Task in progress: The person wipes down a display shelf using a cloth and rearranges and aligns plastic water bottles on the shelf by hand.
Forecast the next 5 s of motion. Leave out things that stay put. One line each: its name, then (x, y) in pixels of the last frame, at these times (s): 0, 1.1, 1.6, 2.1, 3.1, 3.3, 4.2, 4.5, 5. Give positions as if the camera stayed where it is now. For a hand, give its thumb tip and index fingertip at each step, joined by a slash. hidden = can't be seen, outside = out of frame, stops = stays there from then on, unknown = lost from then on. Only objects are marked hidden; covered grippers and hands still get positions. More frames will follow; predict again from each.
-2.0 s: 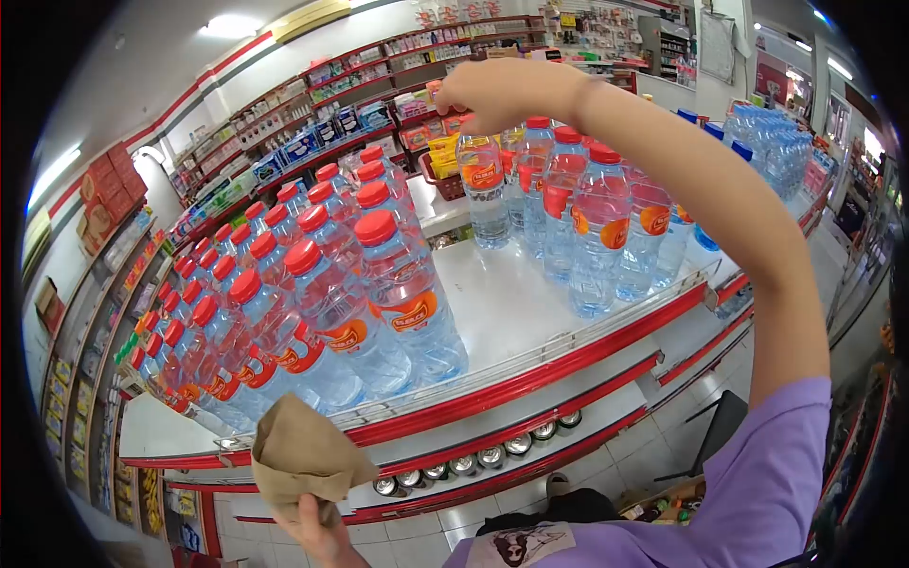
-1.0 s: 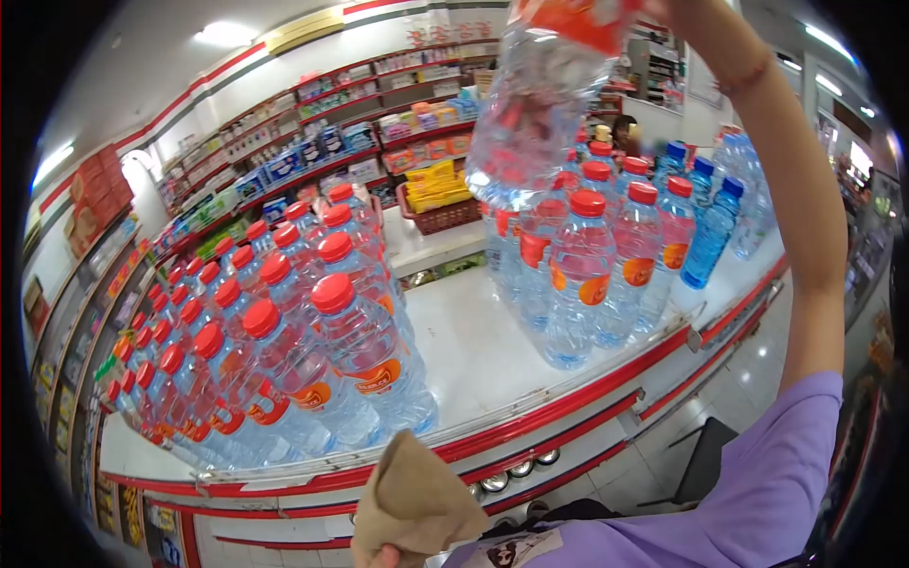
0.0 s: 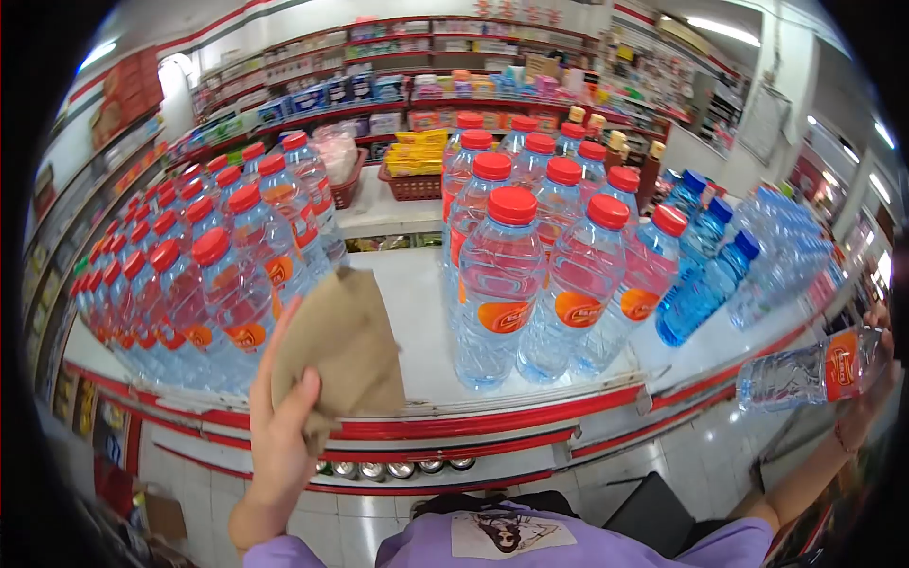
tan cloth: (341, 348) hidden hidden (407, 315) (396, 332) (396, 361) (329, 435) (293, 462) (350, 468)
clear water bottle with red cap: (817, 369) (766, 312) (750, 308) (752, 306) (745, 299) (742, 304) (764, 284) (733, 351) (771, 329)
left hand: (316, 371)/(303, 312) (420, 297)/(425, 271) (415, 289)/(420, 267) (402, 345)/(411, 314) (377, 368)/(412, 348) (365, 380)/(406, 363) (290, 475)/(317, 469) (259, 481)/(277, 475) (307, 472)/(332, 468)
right hand: (886, 329)/(888, 322) (807, 278)/(811, 277) (789, 267)/(794, 269) (791, 263)/(795, 264) (769, 274)/(774, 255) (763, 269)/(780, 248) (770, 278)/(821, 253) (771, 335)/(843, 269) (695, 352)/(800, 233)

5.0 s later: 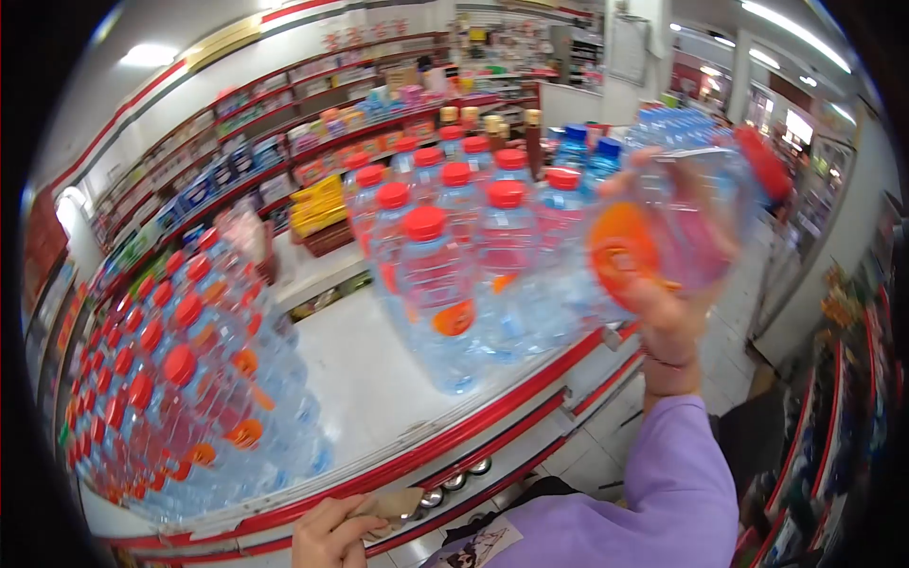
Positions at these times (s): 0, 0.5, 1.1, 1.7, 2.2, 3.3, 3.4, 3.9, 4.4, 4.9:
clear water bottle with red cap: (675, 227) (564, 364) (469, 446) (485, 468) (505, 479) (497, 480) (483, 488) (261, 436) (329, 330) (306, 356)
blue Mizone bottle: (622, 221) (622, 221) (635, 233) (658, 222) (634, 224) (622, 215) (621, 234) stops
left hand: (355, 530)/(374, 514) (582, 391)/(542, 339) (569, 416)/(549, 374) (581, 412)/(539, 384) (593, 416)/(538, 394) (592, 427)/(534, 412) (587, 432)/(528, 416) (430, 442)/(338, 388) (357, 429)/(289, 383) unknown
right hand: (616, 273)/(671, 143) (649, 382)/(638, 262) (662, 252)/(652, 221) (667, 212)/(660, 208) (647, 217)/(640, 224) (633, 202)/(627, 217) (635, 205)/(627, 220) (610, 159)/(583, 97) (297, 263)/(287, 220) (291, 308)/(246, 299)

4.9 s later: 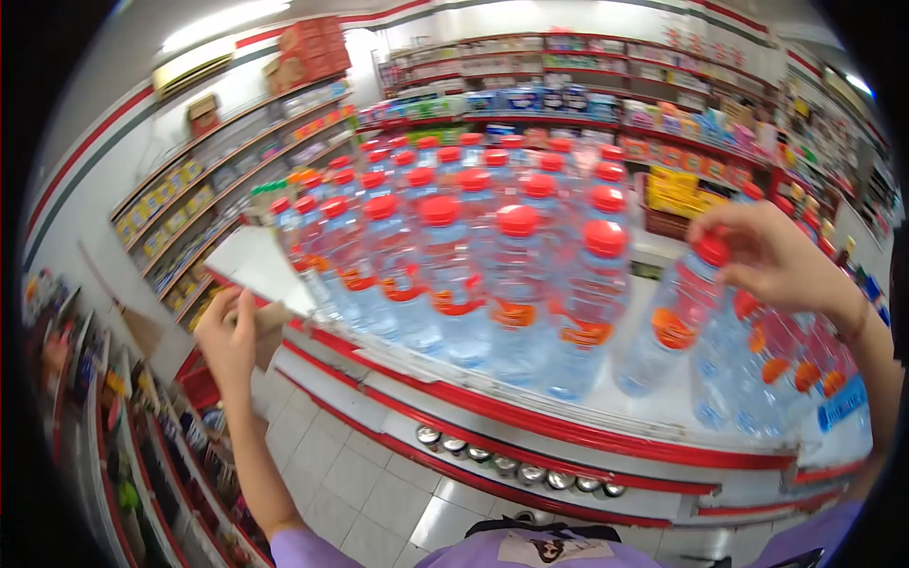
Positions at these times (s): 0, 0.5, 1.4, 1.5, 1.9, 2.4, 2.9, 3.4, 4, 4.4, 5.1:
tan cloth: (266, 327) (272, 248) hidden hidden hidden hidden hidden hidden hidden hidden hidden
clear water bottle with red cap: (675, 315) (670, 309) (654, 322) (654, 325) (654, 325) (656, 322) stops
clear water bottle with red cap: (760, 362) (760, 362) (760, 362) (760, 362) (771, 348) (718, 288) (700, 267) (738, 248) (676, 265) (664, 262) (664, 262)
clear water bottle with red cap: (769, 270) (769, 270) (769, 270) (769, 270) (769, 270) (769, 270) (769, 270) (769, 270) (698, 253) (671, 238) (676, 217)
left hand: (249, 292)/(242, 291) (278, 264)/(267, 250) (496, 222)/(518, 175) (597, 249)/(638, 200) (688, 284)/(723, 256) (678, 325)/(713, 256) (685, 336)/(704, 258) (741, 264)/(706, 218) (680, 243)/(677, 210) (673, 238)/(671, 200) (661, 184)/(670, 166)
right hand: (725, 280)/(702, 244) (695, 253)/(693, 229) (703, 271)/(698, 227) (757, 285)/(745, 239) (809, 315)/(799, 285) (723, 248)/(729, 225) (684, 222)/(680, 211) (746, 246)/(734, 220) (712, 218)/(701, 203) (668, 196)/(658, 189) (772, 235)/(750, 214)

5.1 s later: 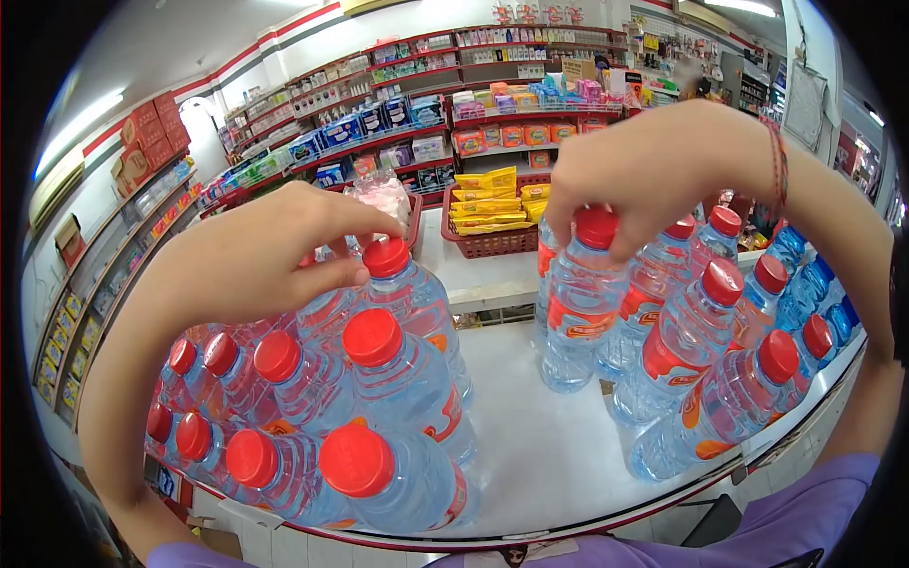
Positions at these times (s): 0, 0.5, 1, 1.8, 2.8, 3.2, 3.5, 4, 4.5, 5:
tan cloth: hidden hidden hidden hidden (150, 459) (150, 459) (150, 459) (151, 440) (170, 430) (119, 501)
clear water bottle with red cap: (582, 301) (459, 278) (432, 262) stops
clear water bottle with red cap: (548, 263) (548, 263) (548, 263) (552, 331) hidden hidden outside outside hidden outside
left hand: (360, 280)/(384, 229) (360, 278)/(387, 233) (362, 280)/(387, 237) (374, 280)/(396, 212) unknown
right hand: (617, 259)/(571, 231) (457, 230)/(445, 202) (415, 235)/(389, 215) (570, 290)/(547, 250) unknown

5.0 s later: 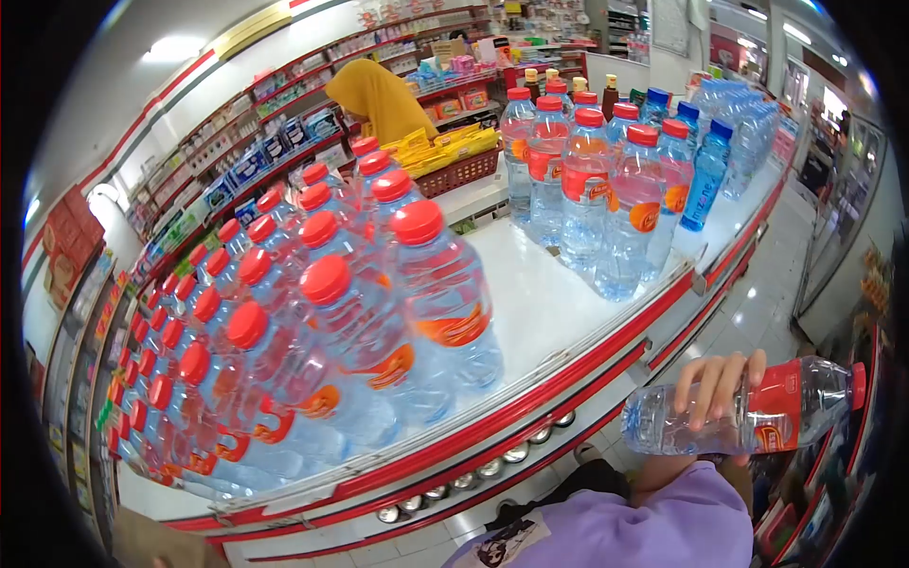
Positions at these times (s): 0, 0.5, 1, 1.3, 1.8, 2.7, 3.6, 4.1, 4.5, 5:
tan cloth: (159, 544) (661, 311) (624, 296) (610, 296) (537, 257) (550, 247) (612, 293) (621, 302) (606, 356) outside
clear water bottle with red cap: (746, 409) (777, 294) (779, 280) (774, 271) (771, 256) (756, 250) (754, 255) (761, 270) (765, 269) (635, 194)
left hand: (164, 552)/(142, 532) (608, 377)/(590, 384) (617, 300)/(595, 270) (601, 305)/(581, 299) (527, 294)/(509, 269) (524, 278)/(516, 249) (567, 328)/(570, 320) (582, 322)/(579, 323) (608, 408)/(631, 377) outside
right hand: (732, 466)/(758, 378) (782, 334)/(776, 269) (779, 273)/(771, 267) (775, 271)/(766, 257) (777, 265)/(765, 246) (759, 253)/(759, 237) (763, 271)/(758, 239) (766, 289)/(762, 254) (769, 285)/(753, 245) (616, 278)/(599, 192)

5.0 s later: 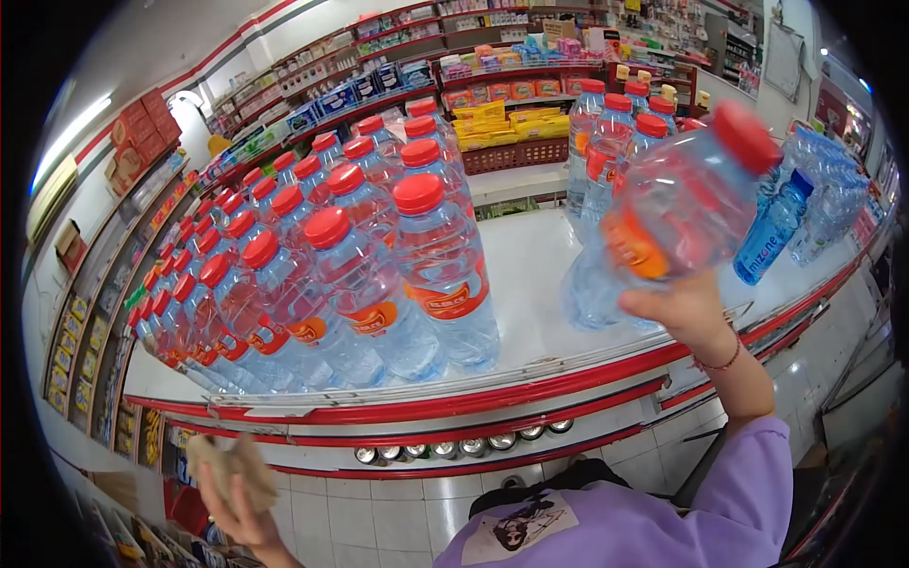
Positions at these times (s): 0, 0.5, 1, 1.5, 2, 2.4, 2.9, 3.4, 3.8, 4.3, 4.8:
tan cloth: (234, 473) (142, 404) (166, 380) (179, 377) (176, 396) (176, 396) (176, 396) (176, 396) hidden hidden hidden
clear water bottle with red cap: (665, 220) (548, 265) (533, 269) (532, 269) (530, 269) (532, 268) (528, 269) (541, 277) (550, 263) (531, 267) (526, 268)
left hand: (237, 496)/(228, 471) (159, 427)/(143, 407) (176, 393)/(165, 371) (189, 384)/(183, 367) (173, 407)/(161, 398) (162, 406)/(150, 396) (337, 369)/(354, 348) (556, 204)/(514, 179) (538, 185)/(566, 168) (426, 207)/(447, 182) (427, 208)/(442, 186)
right hand: (615, 305)/(629, 207) (549, 315)/(551, 237) (501, 330)/(543, 222) (530, 336)/(530, 230) (523, 336)/(530, 234) (529, 334)/(529, 231) (525, 338)/(527, 227) (516, 327)/(559, 216) (565, 322)/(566, 236) (548, 327)/(540, 248) (542, 328)/(531, 241)

